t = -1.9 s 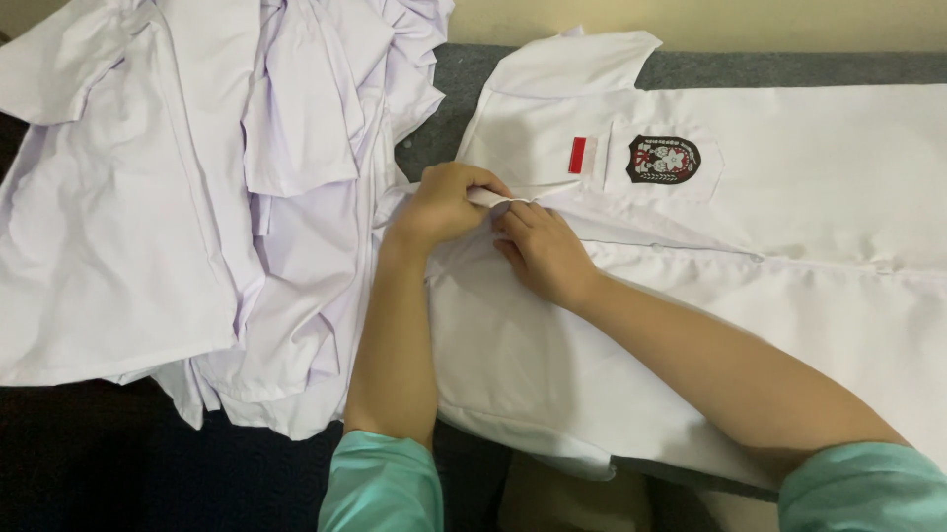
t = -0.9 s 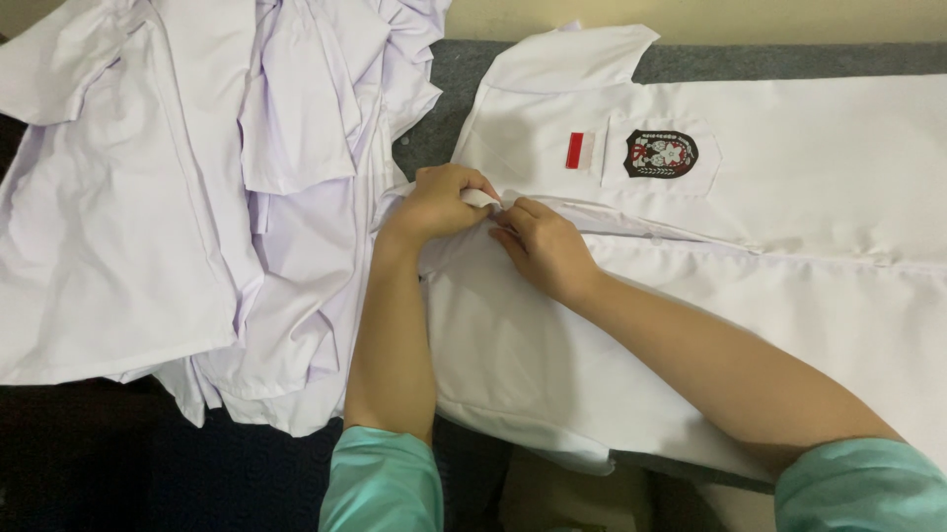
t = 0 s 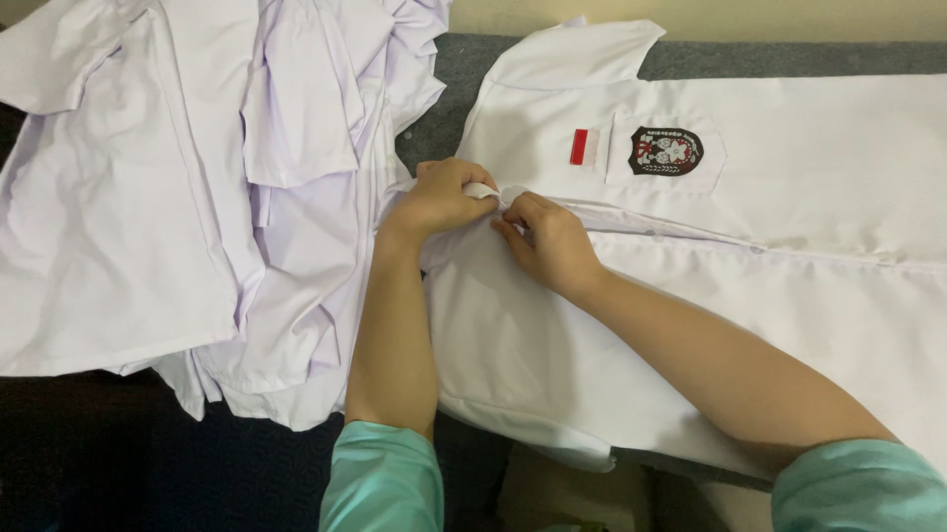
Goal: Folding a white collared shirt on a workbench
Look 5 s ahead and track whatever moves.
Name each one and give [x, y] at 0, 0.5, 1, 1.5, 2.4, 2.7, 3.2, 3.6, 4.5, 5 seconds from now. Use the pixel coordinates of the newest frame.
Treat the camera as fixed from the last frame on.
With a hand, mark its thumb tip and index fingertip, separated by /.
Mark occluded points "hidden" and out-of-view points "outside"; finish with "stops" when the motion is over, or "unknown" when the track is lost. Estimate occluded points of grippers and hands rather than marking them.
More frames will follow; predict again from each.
left hand: [502, 204]/[495, 197] [500, 207]/[491, 201] [504, 211]/[494, 205] [502, 219]/[497, 212] [499, 225]/[497, 217] [498, 225]/[493, 217] [497, 228]/[495, 214] [498, 227]/[496, 213] [495, 228]/[495, 217] [496, 235]/[493, 215]

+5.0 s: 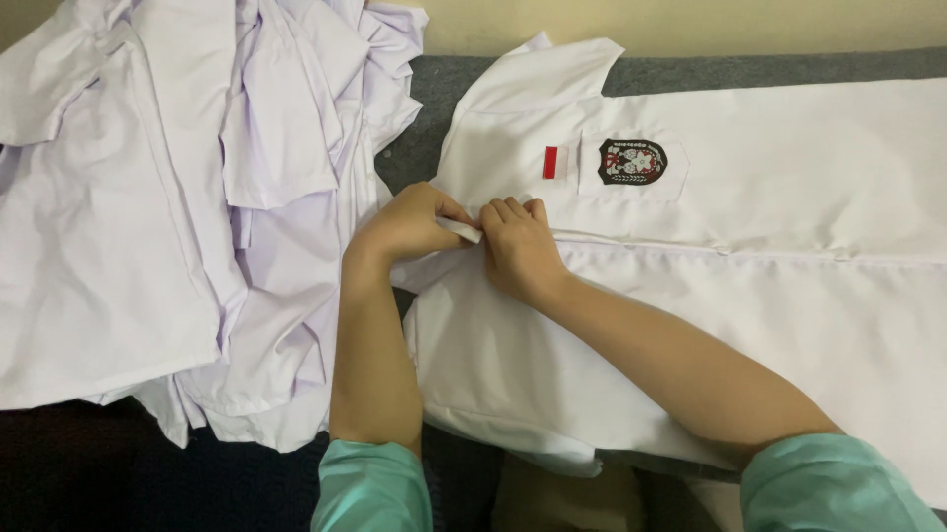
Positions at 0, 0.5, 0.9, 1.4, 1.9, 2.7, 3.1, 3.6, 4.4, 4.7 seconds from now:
left hand: [478, 245]/[475, 226] [476, 204]/[473, 212] [470, 224]/[479, 214] [474, 214]/[478, 218] [468, 205]/[474, 210] [473, 213]/[477, 217] [443, 176]/[440, 179] [425, 214]/[409, 230] [437, 146]/[433, 151] [515, 236]/[525, 207]
right hand: [492, 229]/[484, 235] [491, 225]/[486, 228] [488, 222]/[482, 228] [488, 215]/[482, 229] [492, 212]/[483, 225] [479, 215]/[483, 220] [492, 223]/[484, 216] [491, 228]/[493, 228] [487, 246]/[491, 229] [543, 241]/[561, 236]

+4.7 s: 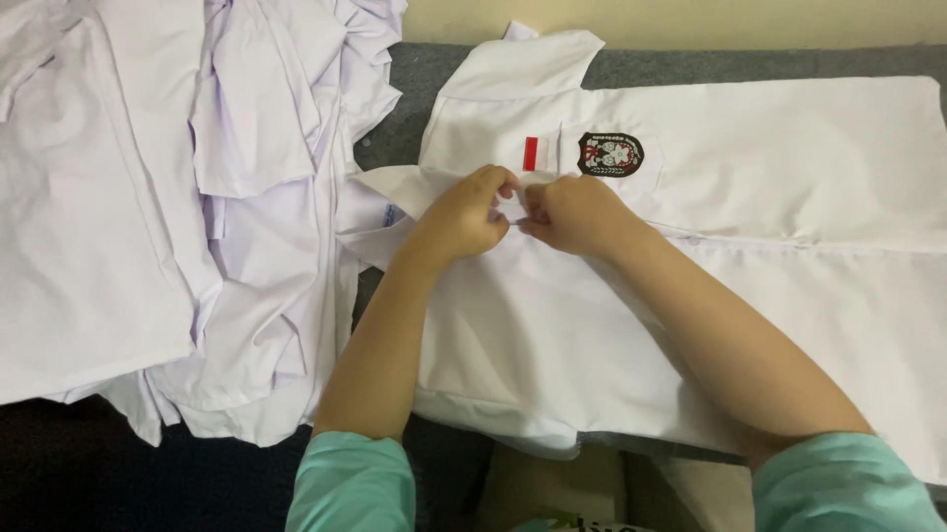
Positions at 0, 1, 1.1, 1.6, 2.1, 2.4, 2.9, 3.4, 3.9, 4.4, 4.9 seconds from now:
left hand: [498, 222]/[508, 193] [522, 210]/[524, 203] [522, 209]/[525, 205] [518, 210]/[523, 201] [519, 216]/[525, 208] [518, 219]/[522, 210] [519, 234]/[522, 215] [519, 234]/[519, 218] [516, 223]/[516, 212] [491, 174]/[474, 144] [512, 251]/[494, 153]
right hand: [526, 227]/[543, 223] [528, 236]/[528, 226] [531, 233]/[529, 224] [528, 229]/[534, 224] [527, 225]/[535, 226] [525, 224]/[534, 229] [523, 227]/[538, 224] [530, 224]/[540, 223] [529, 222]/[534, 224] [589, 180]/[593, 175] [621, 149]/[661, 114]

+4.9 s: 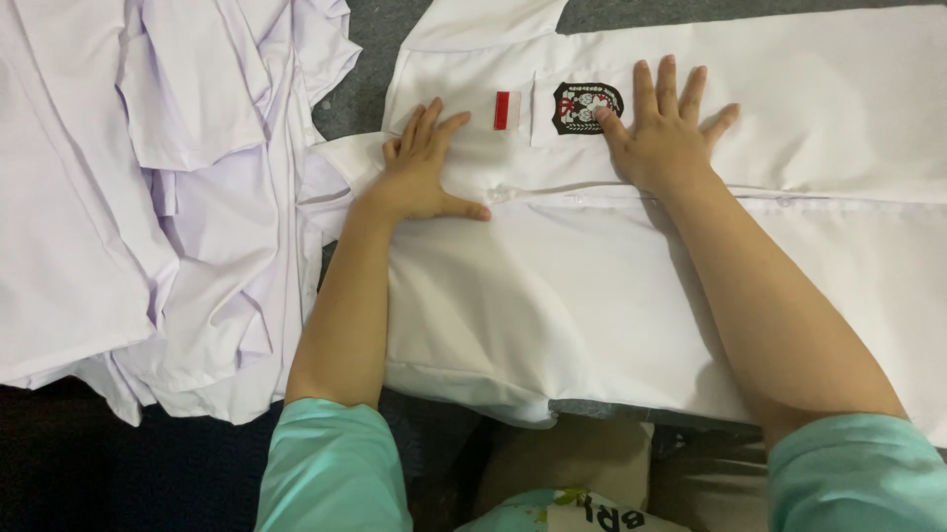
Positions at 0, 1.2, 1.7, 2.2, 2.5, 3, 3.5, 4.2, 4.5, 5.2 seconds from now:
left hand: [487, 221]/[465, 115] [569, 182]/[570, 174] [574, 176]/[575, 170] [576, 176]/[579, 171] [577, 175]/[580, 170] [576, 175]/[579, 170] [576, 183]/[581, 177] [580, 196]/[585, 185] [575, 205]/[579, 187] [574, 203]/[576, 191]
right hand: [598, 105]/[644, 64] [588, 214]/[594, 206] [586, 213]/[584, 202] [580, 220]/[582, 208] [579, 222]/[581, 210] [575, 213]/[582, 208] [584, 198]/[591, 197] [580, 198]/[598, 177] [583, 200]/[598, 192] [587, 200]/[600, 198]

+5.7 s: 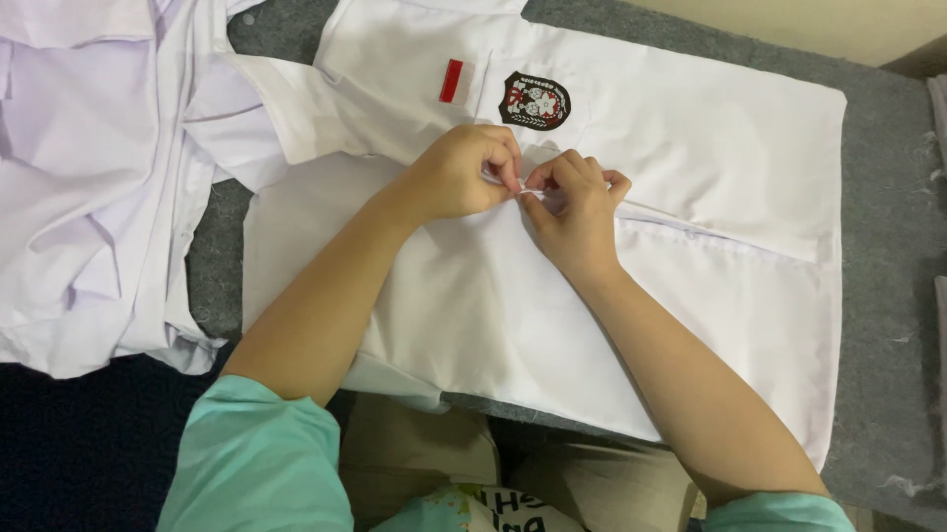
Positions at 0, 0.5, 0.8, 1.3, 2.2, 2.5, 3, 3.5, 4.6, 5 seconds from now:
left hand: [514, 198]/[513, 191] [510, 197]/[510, 195] [508, 197]/[511, 192] [509, 193]/[514, 188] [513, 185]/[516, 173] [513, 193]/[510, 178] [512, 196]/[521, 180] [544, 198]/[554, 183] [558, 196]/[558, 191] [557, 196]/[558, 191]
right hand: [523, 198]/[532, 193] [522, 201]/[530, 198] [519, 201]/[529, 199] [520, 197]/[527, 195] [616, 213]/[633, 204] [633, 210]/[637, 204] [621, 230]/[621, 221] [600, 229]/[599, 218] [606, 225]/[605, 215] [608, 224]/[609, 221]

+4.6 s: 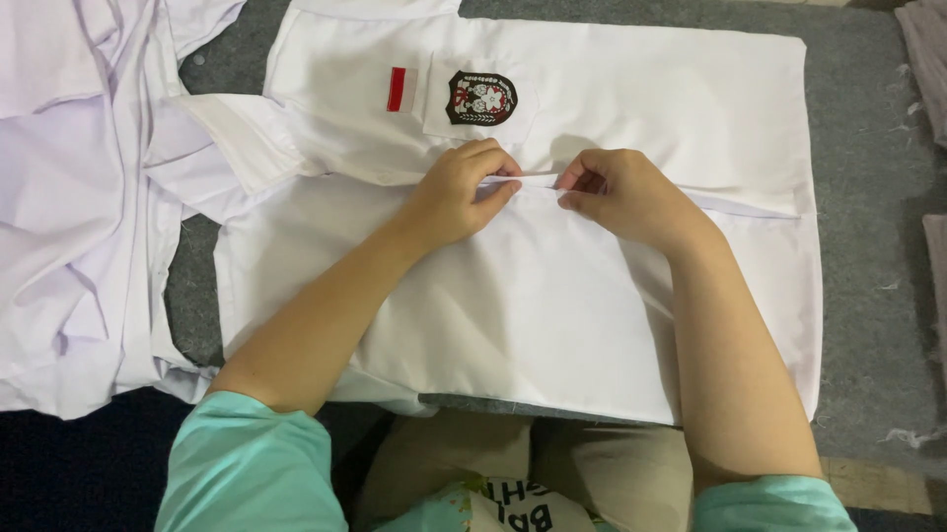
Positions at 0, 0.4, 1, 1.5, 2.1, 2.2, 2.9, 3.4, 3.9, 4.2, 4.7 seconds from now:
left hand: [516, 185]/[515, 180] [516, 185]/[515, 180] [560, 181]/[563, 174] [556, 179]/[559, 172] [558, 184]/[562, 178] [559, 186]/[562, 181] [553, 197]/[549, 187] [551, 191]/[550, 182] [554, 187]/[555, 175] [550, 190]/[549, 180] [597, 205]/[602, 190]
right hand: [569, 207]/[568, 198] [571, 206]/[573, 203] [570, 207]/[572, 204] [571, 204]/[573, 198] [568, 197]/[579, 177] [567, 193]/[573, 171] [571, 193]/[578, 189] [573, 188]/[573, 186] [576, 187]/[569, 179] [614, 186]/[622, 166] [685, 195]/[703, 176]

